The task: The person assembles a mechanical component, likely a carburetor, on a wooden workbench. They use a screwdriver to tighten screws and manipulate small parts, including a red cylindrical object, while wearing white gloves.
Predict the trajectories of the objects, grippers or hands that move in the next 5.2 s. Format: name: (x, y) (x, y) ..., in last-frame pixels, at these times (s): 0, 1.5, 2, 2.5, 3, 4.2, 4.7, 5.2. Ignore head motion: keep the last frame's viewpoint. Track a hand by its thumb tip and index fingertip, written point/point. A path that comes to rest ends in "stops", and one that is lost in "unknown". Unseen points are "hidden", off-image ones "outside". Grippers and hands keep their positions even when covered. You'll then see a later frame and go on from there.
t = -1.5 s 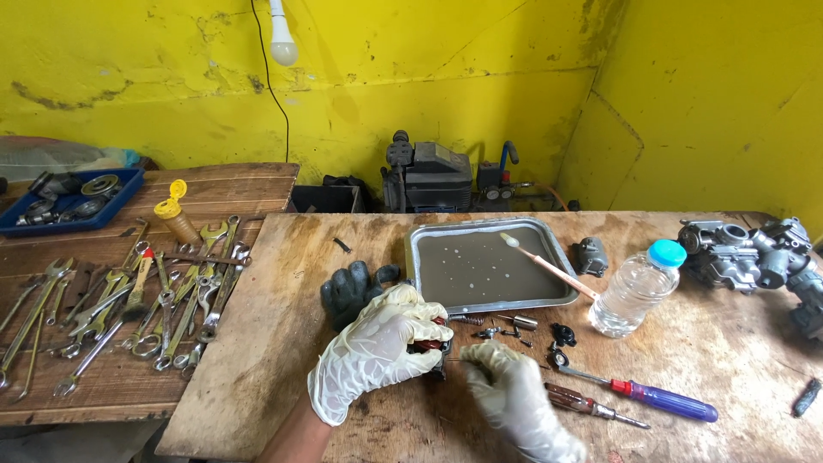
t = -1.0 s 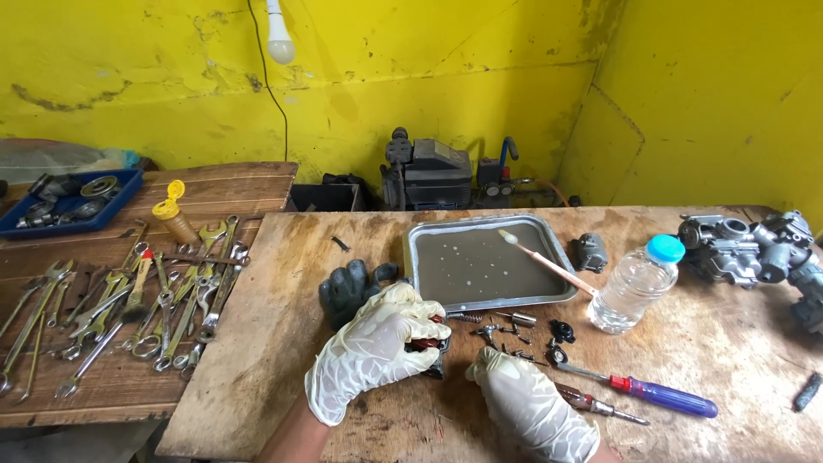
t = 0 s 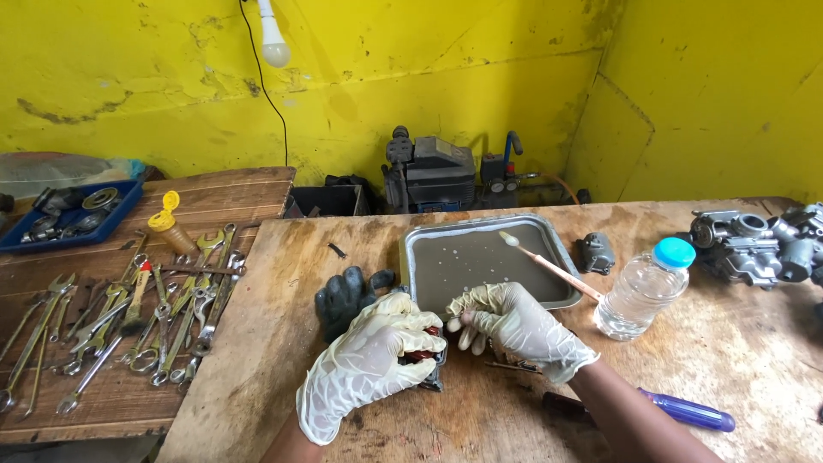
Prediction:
right hand: (455, 314)/(451, 330) (446, 328)/(447, 328) (446, 326)/(448, 327) (442, 330)/(445, 331) (437, 335)/(446, 333) (445, 324)/(454, 326) stops

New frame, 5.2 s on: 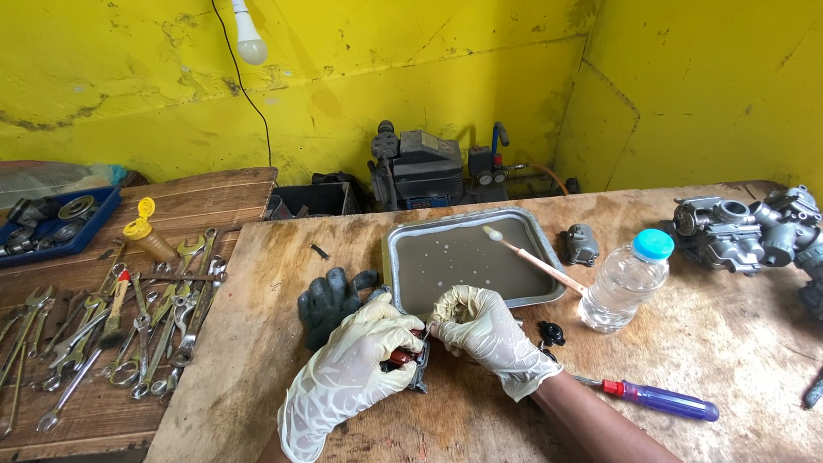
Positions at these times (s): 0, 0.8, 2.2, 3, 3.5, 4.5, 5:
left hand: (405, 356)/(416, 345) (411, 357)/(414, 348) (408, 359)/(418, 346) (408, 355)/(424, 339) (411, 360)/(419, 322) (416, 372)/(413, 322) (410, 370)/(413, 324)
right hand: (426, 324)/(439, 325) (424, 328)/(433, 338) (422, 329)/(422, 331) stops

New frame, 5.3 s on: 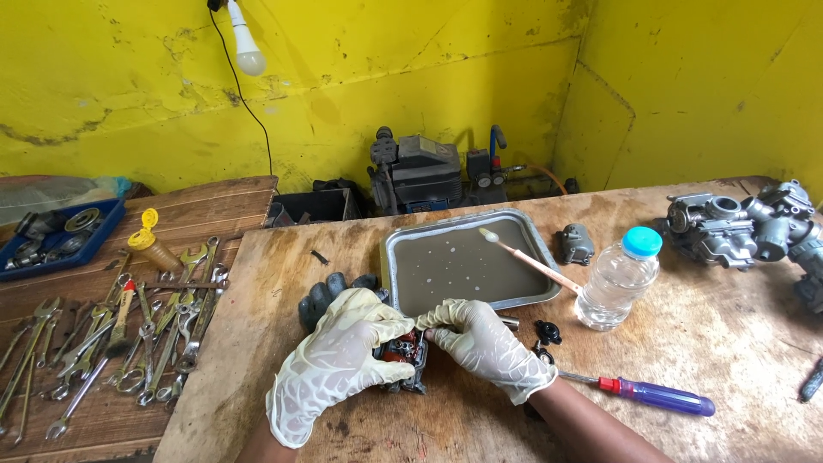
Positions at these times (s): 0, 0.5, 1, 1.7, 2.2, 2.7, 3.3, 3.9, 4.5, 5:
right hand: (425, 332)/(414, 328) (423, 328)/(416, 329) (426, 326)/(416, 331) (434, 324)/(419, 323) (433, 324)/(418, 322) (432, 328)/(419, 325) (428, 337)/(420, 333) (476, 328)/(481, 334) (477, 363)/(475, 358) (463, 341)/(465, 344)

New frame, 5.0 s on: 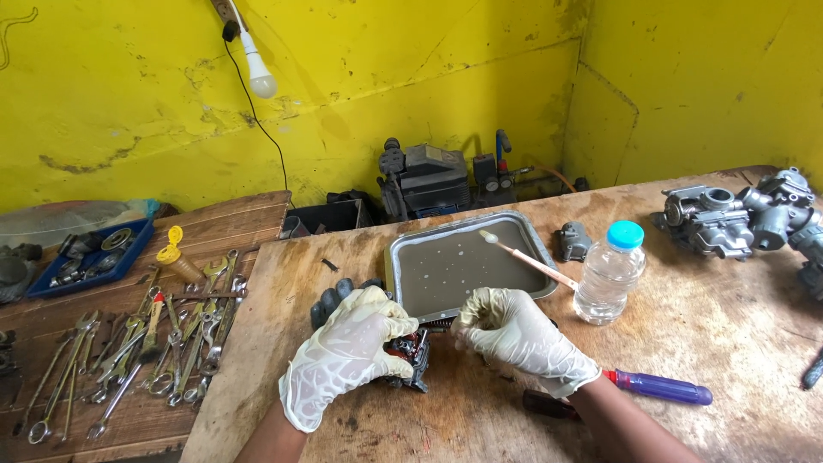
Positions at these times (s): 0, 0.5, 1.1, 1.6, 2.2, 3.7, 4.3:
right hand: (459, 334)/(461, 336) (457, 359)/(452, 358) (470, 356)/(462, 357) (439, 339)/(423, 342) (437, 338)/(417, 329) (432, 335)/(417, 332) (427, 332)/(421, 336)

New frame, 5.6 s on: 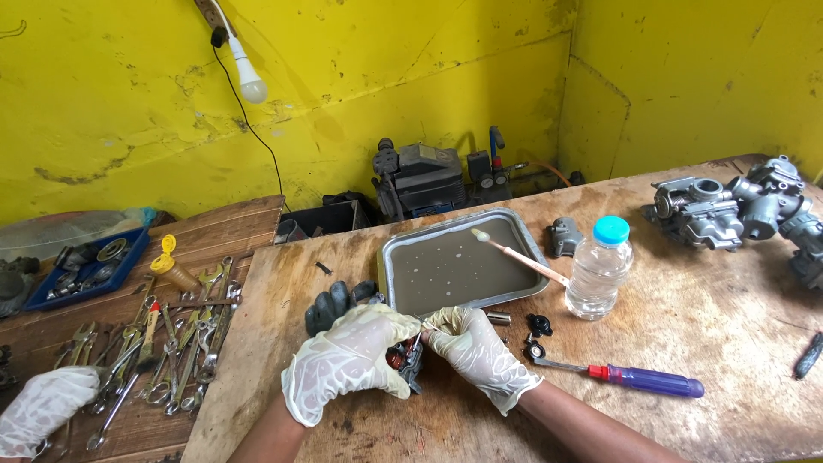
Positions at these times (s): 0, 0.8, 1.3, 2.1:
left hand: (404, 399)/(418, 326) (398, 402)/(411, 317) (400, 398)/(424, 317) (411, 389)/(438, 332)

